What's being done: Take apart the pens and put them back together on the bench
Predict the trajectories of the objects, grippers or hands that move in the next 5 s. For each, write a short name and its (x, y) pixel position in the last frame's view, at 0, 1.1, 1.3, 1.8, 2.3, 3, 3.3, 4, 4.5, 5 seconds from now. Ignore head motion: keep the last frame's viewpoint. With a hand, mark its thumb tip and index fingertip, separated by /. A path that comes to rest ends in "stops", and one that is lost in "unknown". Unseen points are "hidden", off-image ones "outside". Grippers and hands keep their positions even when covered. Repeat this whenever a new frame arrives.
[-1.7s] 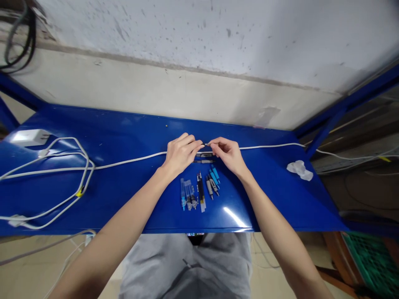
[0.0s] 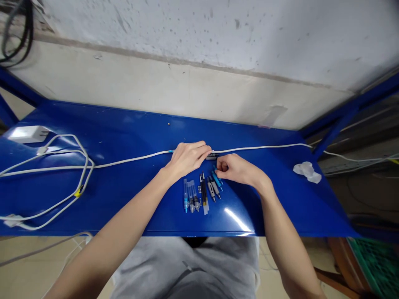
clear pen with blue clicker: hidden (194, 153) (194, 151) (193, 151) (194, 150) (194, 149) (194, 149) (195, 147) (199, 147) (203, 149)
blue pen grip section: (219, 174) (216, 154) (222, 150) (224, 147) (224, 144) (216, 147) (216, 147) (219, 145) (213, 146) (211, 150)
left hand: (211, 150)/(210, 152) (210, 150)/(210, 150) (209, 149)/(210, 149) (209, 149)/(210, 149) (209, 148)/(210, 147) (208, 146)/(207, 147) (207, 146)/(207, 146) (208, 146)/(208, 146) (205, 147)/(208, 146) (204, 150)/(214, 139)
right hand: (219, 173)/(222, 174) (219, 158)/(220, 156) (217, 153)/(217, 152) (218, 148)/(218, 147) (219, 146)/(218, 145) (216, 143)/(217, 149) (217, 143)/(218, 150) (215, 145)/(215, 146) (219, 146)/(210, 144) (213, 150)/(208, 149)

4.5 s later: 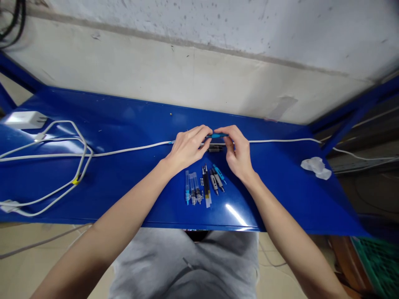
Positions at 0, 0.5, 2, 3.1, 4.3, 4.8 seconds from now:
clear pen with blue clicker: (202, 138) (206, 140) (214, 129) (214, 128) (210, 129) (213, 128)
blue pen grip section: (218, 135) (215, 139) (227, 130) (230, 129) (223, 131) (229, 130)
left hand: (208, 139)/(211, 137) (207, 142)/(218, 130) (207, 130)/(207, 131) (206, 127)/(207, 129) (203, 120)/(196, 114) (208, 123)/(199, 123)
right hand: (224, 136)/(214, 134) (217, 140)/(212, 140) (234, 127)/(233, 127) (237, 124)/(234, 127) (231, 126)/(229, 136) (239, 124)/(235, 133)

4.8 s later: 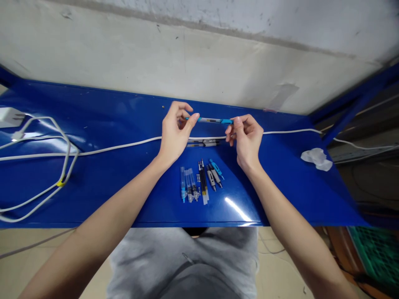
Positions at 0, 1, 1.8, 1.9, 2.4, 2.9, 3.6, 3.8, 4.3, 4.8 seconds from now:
clear pen with blue clicker: (209, 120) (209, 120) (208, 121) (208, 121) (209, 122) (209, 123) (208, 122) (208, 122) (208, 124) (206, 133)
blue pen grip section: (226, 121) (228, 123) (228, 122) (227, 123) (228, 122) (227, 124) (225, 122) (224, 122) (225, 125) (226, 134)
left hand: (202, 114)/(193, 115) (203, 117)/(195, 126) (203, 115)/(192, 131) (203, 115)/(192, 132) (204, 119)/(197, 128) (204, 123)/(197, 127) (202, 120)/(202, 123) (200, 119)/(202, 122) (203, 121)/(202, 124) (194, 136)/(191, 137)
right hand: (236, 115)/(233, 126) (236, 113)/(235, 130) (234, 115)/(233, 126) (235, 115)/(233, 126) (238, 114)/(234, 128) (238, 114)/(235, 134) (231, 117)/(231, 120) (230, 118)/(230, 121) (230, 122)/(229, 126) (216, 132)/(217, 136)

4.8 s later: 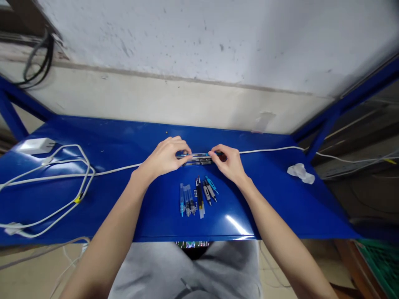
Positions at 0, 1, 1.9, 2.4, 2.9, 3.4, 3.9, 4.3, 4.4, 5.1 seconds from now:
clear pen with blue clicker: (199, 154) (196, 170) stops
blue pen grip section: (217, 154) (203, 168) stops
clear pen barrel with blue clicker: (181, 200) (181, 200) (195, 150) (193, 147) (194, 149) (195, 150) (196, 151) (193, 149) (196, 149) (196, 156)
black ink refill: hidden hidden (200, 202) (199, 199) (198, 198) (198, 198) (198, 196) (218, 135) (217, 131) (214, 139)
left hand: (192, 156)/(190, 157) (180, 188)/(181, 186) (198, 149)/(199, 138) (197, 148)/(197, 135) (197, 148)/(198, 136) (198, 149)/(198, 136) (200, 150)/(200, 136) (197, 148)/(205, 139) (198, 149)/(205, 146) (202, 151)/(203, 156)
right hand: (210, 152)/(211, 155) (218, 146)/(216, 151) (201, 220)/(189, 181) (200, 216)/(188, 179) (198, 215)/(191, 177) (198, 212)/(188, 182) (197, 211)/(187, 180) (206, 155)/(225, 115) (207, 143)/(227, 112) (204, 152)/(217, 123)

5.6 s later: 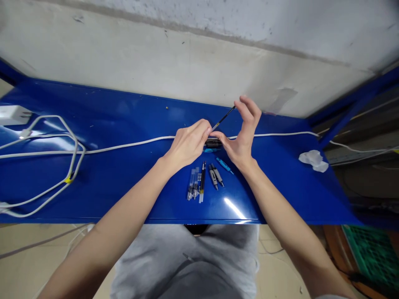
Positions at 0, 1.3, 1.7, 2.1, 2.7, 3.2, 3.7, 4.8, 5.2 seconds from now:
black ink refill: (223, 118) (218, 127) (212, 129) (211, 131) (212, 133) (211, 129) hidden hidden hidden
left hand: (211, 129)/(209, 136) (208, 127)/(205, 130) (213, 133)/(209, 132) (211, 131)/(208, 131) (214, 135)/(211, 133) (211, 130)/(206, 134) (213, 134)/(211, 133) (211, 133)/(216, 132) (211, 133)/(216, 131)
right hand: (209, 135)/(227, 98) (233, 118)/(228, 123) (218, 127)/(213, 129) (218, 127)/(216, 132) (218, 125)/(218, 142) (218, 126)/(217, 137) (213, 131)/(218, 145) (200, 180)/(201, 173) (198, 178)/(199, 174)

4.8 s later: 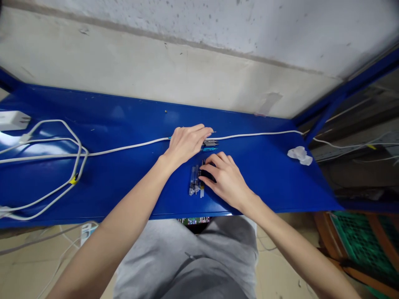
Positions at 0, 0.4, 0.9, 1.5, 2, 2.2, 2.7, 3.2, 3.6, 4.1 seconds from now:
small metal pen spring: hidden hidden (206, 158) (208, 129) (211, 133) stops
right hand: (200, 176)/(200, 171) (197, 175)/(199, 171) (206, 161)/(205, 158) (210, 128)/(210, 130) (211, 131)/(212, 132) (213, 130)/(213, 132) (211, 133)/(216, 138) (214, 130)/(213, 137) (212, 129)/(215, 133) (212, 129)/(215, 134)

